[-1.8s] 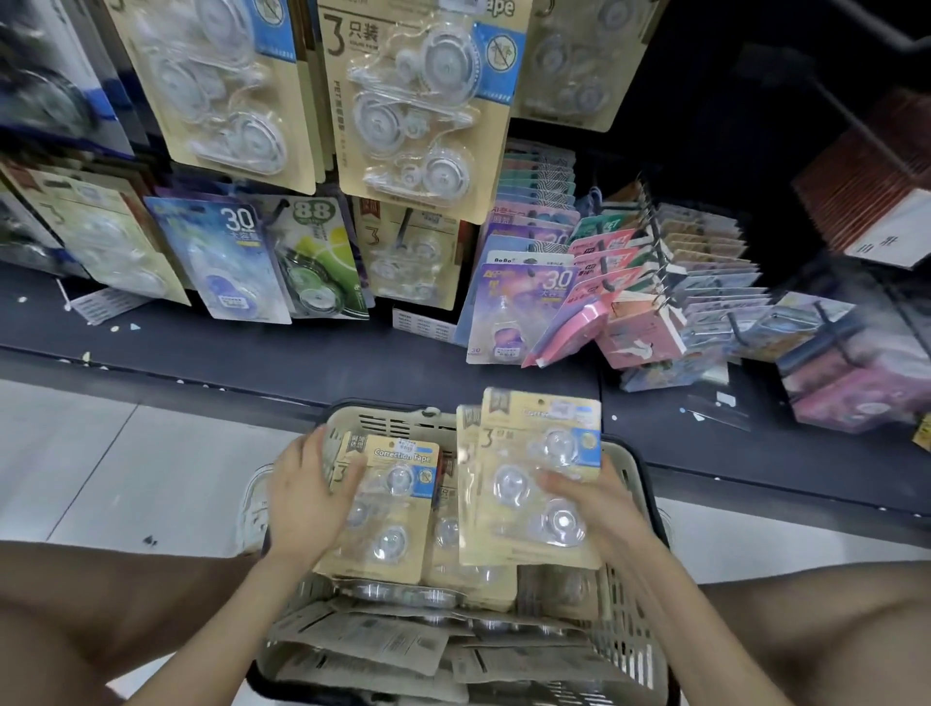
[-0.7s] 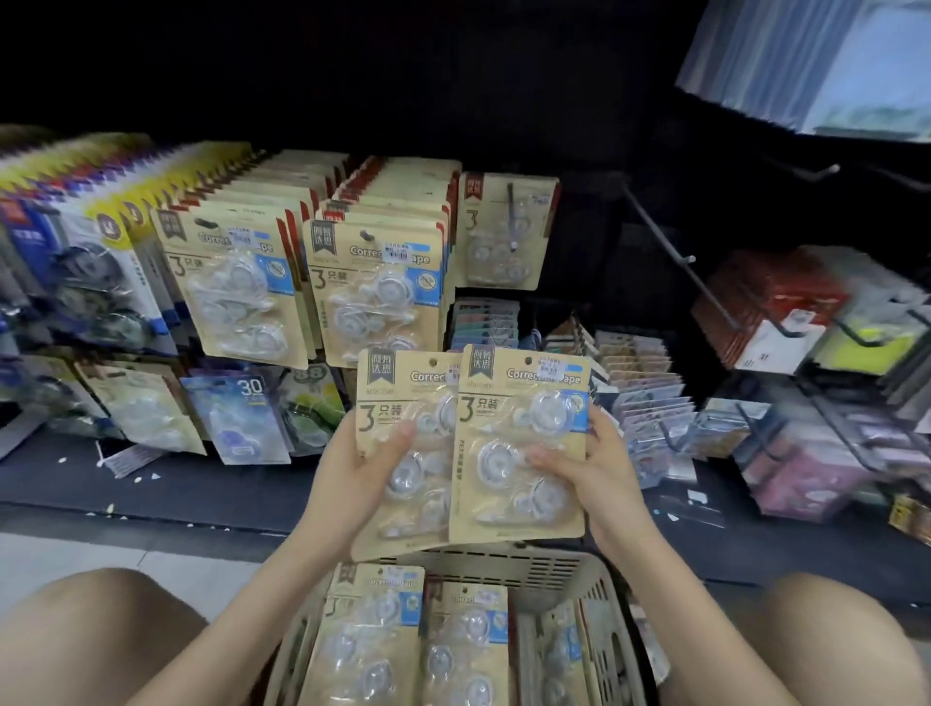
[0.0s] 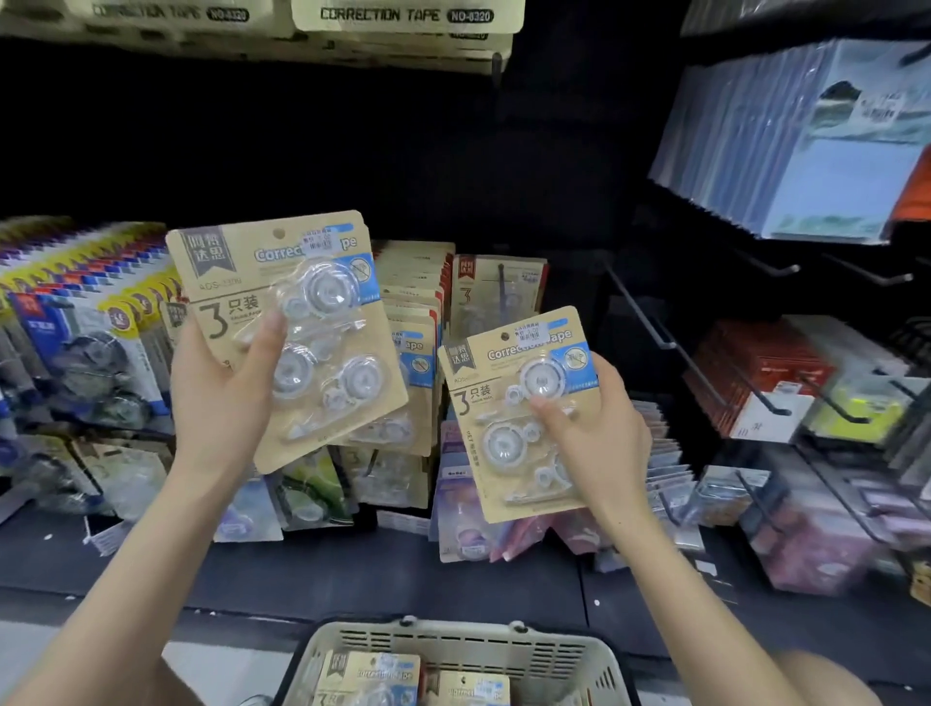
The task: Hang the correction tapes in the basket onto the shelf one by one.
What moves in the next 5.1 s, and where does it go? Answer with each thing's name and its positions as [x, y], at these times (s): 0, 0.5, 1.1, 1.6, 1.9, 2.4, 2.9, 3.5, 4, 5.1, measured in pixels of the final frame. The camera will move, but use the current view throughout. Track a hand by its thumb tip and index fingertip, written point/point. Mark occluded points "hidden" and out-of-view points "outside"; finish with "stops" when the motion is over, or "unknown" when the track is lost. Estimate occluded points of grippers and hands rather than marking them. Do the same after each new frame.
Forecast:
brown correction tape pack: [524, 415] [509, 360] [501, 313] [495, 297] [495, 297] [495, 297] [495, 297] hidden hidden hidden
brown correction tape pack: [284, 338] [327, 299] [353, 285] [419, 331] [450, 359] [525, 421] [534, 411] [502, 340] [499, 311] [496, 286]
brown correction tape pack: [288, 344] [328, 320] [349, 313] [405, 355] [351, 374] [323, 363] [338, 360] [344, 344] [360, 327] [526, 431]
left hand: [275, 305]/[250, 283] [314, 260]/[305, 241] [338, 241]/[327, 225] [401, 292]/[375, 269] [371, 306]/[351, 301] [305, 316]/[281, 291] [321, 318]/[297, 306] [338, 286]/[321, 265] [354, 268]/[342, 252] [399, 333]/[385, 309]
right hand: [535, 391]/[567, 348] [532, 342]/[538, 333] [524, 314]/[541, 310] [435, 324]/[482, 282] [489, 347]/[506, 324] [540, 411]/[556, 374] [543, 400]/[564, 366] [528, 320]/[533, 314] [523, 297]/[529, 297] [535, 362]/[541, 332]

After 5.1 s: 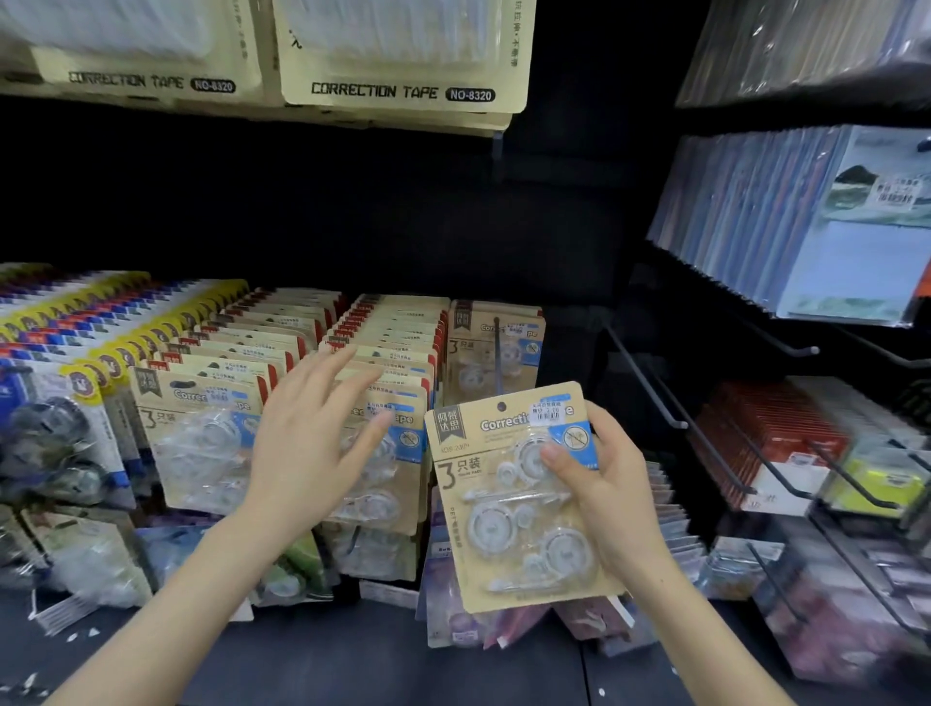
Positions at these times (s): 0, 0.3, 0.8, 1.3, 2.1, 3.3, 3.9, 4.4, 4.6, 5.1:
brown correction tape pack: [524, 498] [534, 497] [518, 495] [497, 384] [500, 355] stops
brown correction tape pack: hidden hidden hidden hidden hidden hidden hidden outside outside [535, 564]
brown correction tape pack: hidden hidden hidden hidden outside outside outside outside outside [310, 602]
brown correction tape pack: hidden hidden hidden hidden hidden outside outside outside outside [311, 588]
left hand: [387, 409]/[373, 377] [399, 419]/[385, 391] [394, 420]/[381, 385] [394, 420]/[382, 382] [318, 552]/[306, 525] outside outside outside outside [317, 599]/[273, 557]
right hand: [536, 442]/[543, 409] [545, 444]/[552, 407] [533, 433]/[540, 407] [515, 357]/[517, 354] [552, 603]/[551, 610] outside outside outside outside [597, 553]/[582, 547]

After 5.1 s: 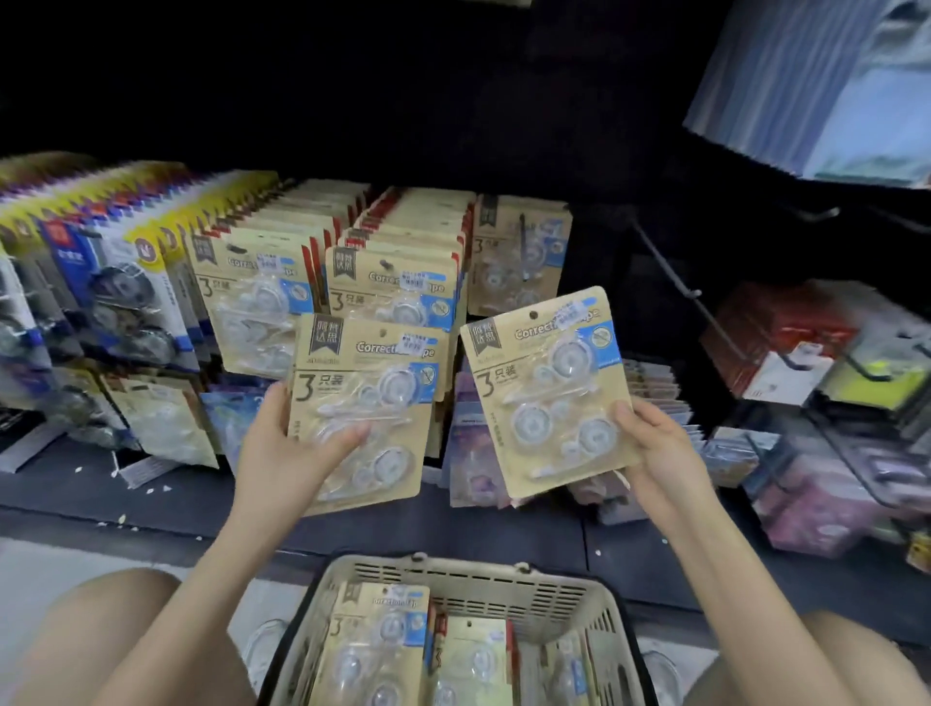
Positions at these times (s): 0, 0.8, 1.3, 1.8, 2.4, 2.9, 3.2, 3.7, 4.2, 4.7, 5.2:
brown correction tape pack: [553, 393] [532, 317] [517, 267] [534, 216] [534, 216] [534, 216] [534, 216] [534, 216] hidden hidden hidden
brown correction tape pack: [364, 412] [370, 252] [365, 238] [399, 249] [439, 279] [520, 385] [543, 368] [528, 344] [519, 275] [520, 258] [522, 231]
brown correction tape pack: [361, 415] [368, 269] [359, 262] [393, 268] [431, 295] [359, 291] [338, 275] [362, 256] [380, 246] [463, 298] [535, 371]
left hand: [365, 425]/[329, 386] [382, 268]/[330, 215] [374, 250]/[330, 200] [403, 262]/[362, 213] [459, 299]/[402, 240] [355, 251]/[308, 240] [325, 233]/[293, 239] [352, 224]/[345, 211] [371, 215]/[363, 204] [442, 272]/[434, 251] [429, 304]/[409, 251]
right hand: [606, 403]/[593, 401] [579, 345]/[563, 342] [544, 296]/[541, 309] [498, 229]/[518, 224] [464, 295]/[488, 279] [545, 386]/[553, 354] [564, 383]/[578, 349] [552, 342]/[558, 319] [538, 277]/[546, 273] [515, 276]/[535, 239] [558, 319]/[573, 285]

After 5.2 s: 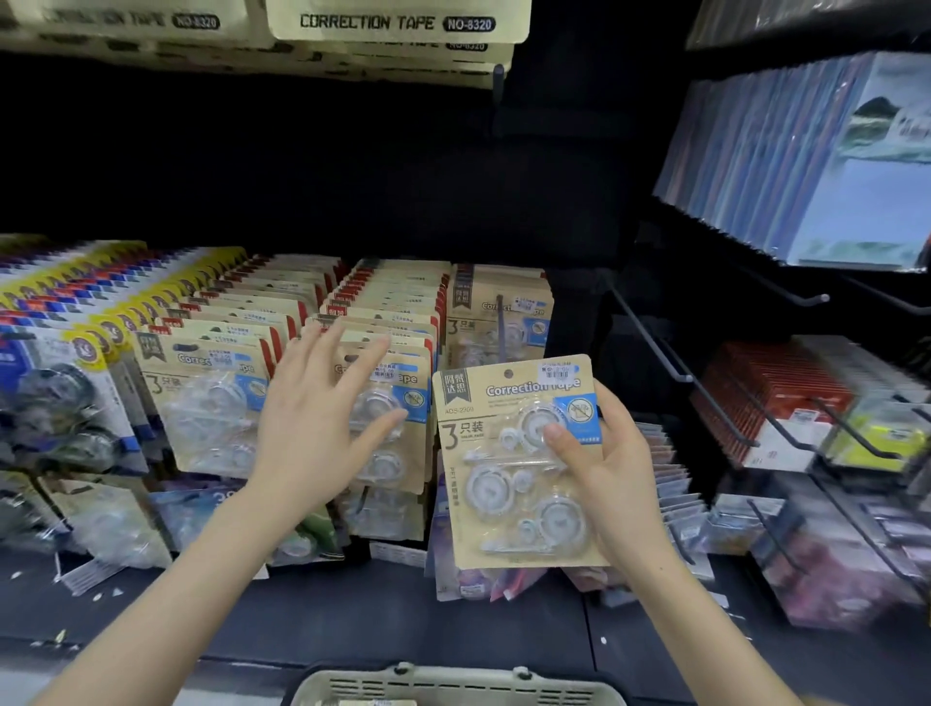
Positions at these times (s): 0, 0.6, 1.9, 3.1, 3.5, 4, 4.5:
brown correction tape pack: [521, 463] [509, 434] [508, 320] stops
yellow and red correction tape pack: hidden hidden hidden outside outside outside [520, 646]
yellow and red correction tape pack: hidden hidden hidden outside outside [348, 698] [345, 535]
brown correction tape pack: hidden hidden hidden outside outside outside [334, 588]
left hand: [400, 402]/[378, 340] [403, 421]/[384, 342] outside outside outside outside/[318, 682] [340, 600]/[294, 526]
right hand: [542, 418]/[555, 376] [529, 391]/[555, 352] outside outside outside outside [558, 540]/[562, 571]

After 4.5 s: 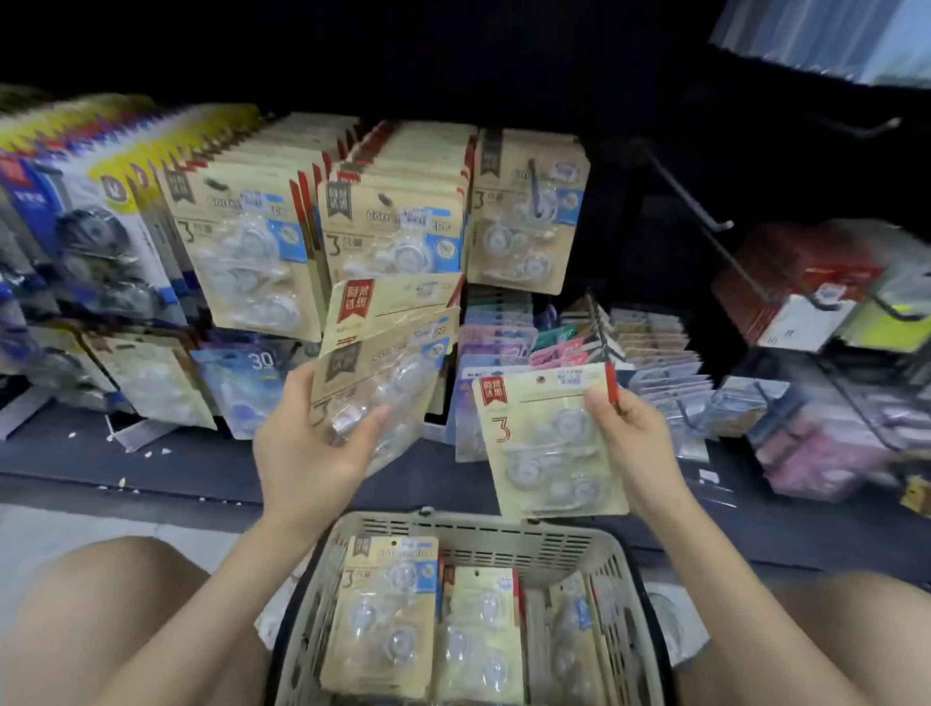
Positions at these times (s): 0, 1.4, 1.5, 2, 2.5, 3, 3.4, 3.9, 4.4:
yellow and red correction tape pack: [550, 441] [544, 191] [538, 182] [547, 98] [547, 98] [547, 98] [547, 98] [547, 98] hidden
yellow and red correction tape pack: [387, 357] [377, 145] [378, 149] [392, 141] [499, 256] [567, 321] [546, 309] [546, 304] [522, 242]
brown correction tape pack: [378, 400] [366, 239] [367, 242] [379, 238] [447, 328] [385, 282] [369, 270] [377, 262] [378, 244]
left hand: [386, 404]/[338, 351] [381, 175]/[323, 131] [381, 182]/[326, 136] [391, 179]/[340, 114] [445, 253]/[409, 213] [377, 237]/[348, 192] [367, 218]/[331, 170] [378, 208]/[347, 156] [385, 183]/[355, 134]
right hand: [581, 380]/[579, 417] [573, 223]/[555, 233] [564, 210]/[549, 223] [606, 154]/[597, 187] [572, 184]/[539, 204] [607, 226]/[580, 242] [590, 213]/[570, 247] [596, 212]/[571, 234] [570, 189]/[551, 200]

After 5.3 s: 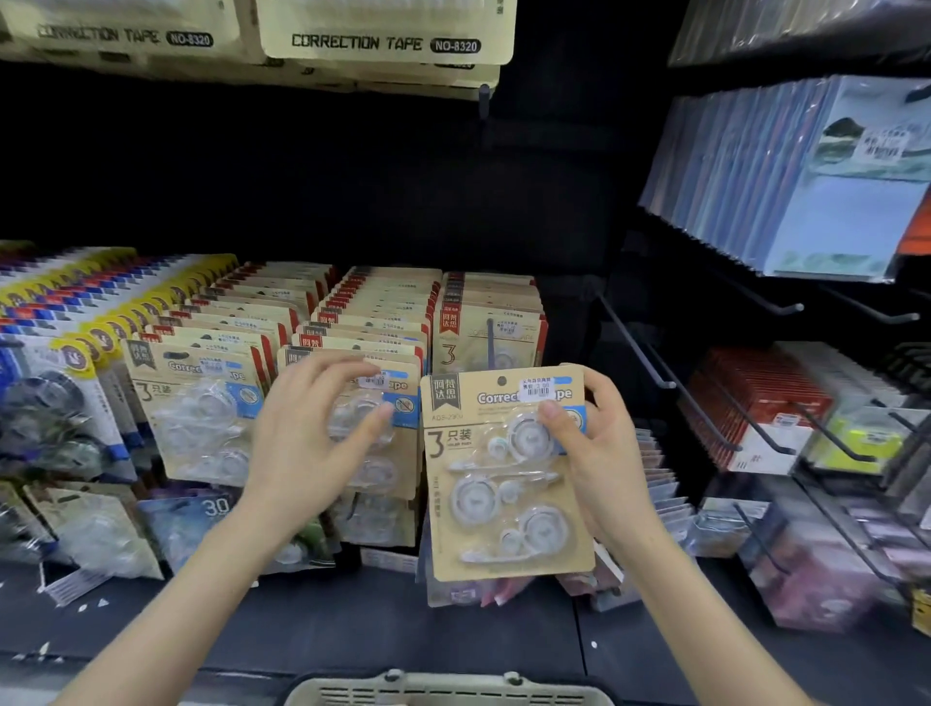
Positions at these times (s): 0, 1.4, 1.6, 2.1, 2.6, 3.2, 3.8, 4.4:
brown correction tape pack: [508, 472] [487, 392] stops
bunch of correction tape packs, brown in front: outside outside outside outside outside outside [350, 660] [352, 697]
left hand: [392, 403]/[381, 374] [306, 526]/[289, 504] [320, 657]/[299, 644] outside outside outside/[361, 663] [349, 646]/[313, 639] [346, 680]/[308, 666]
right hand: [540, 399]/[550, 372] [563, 549]/[571, 547] outside outside outside outside outside outside

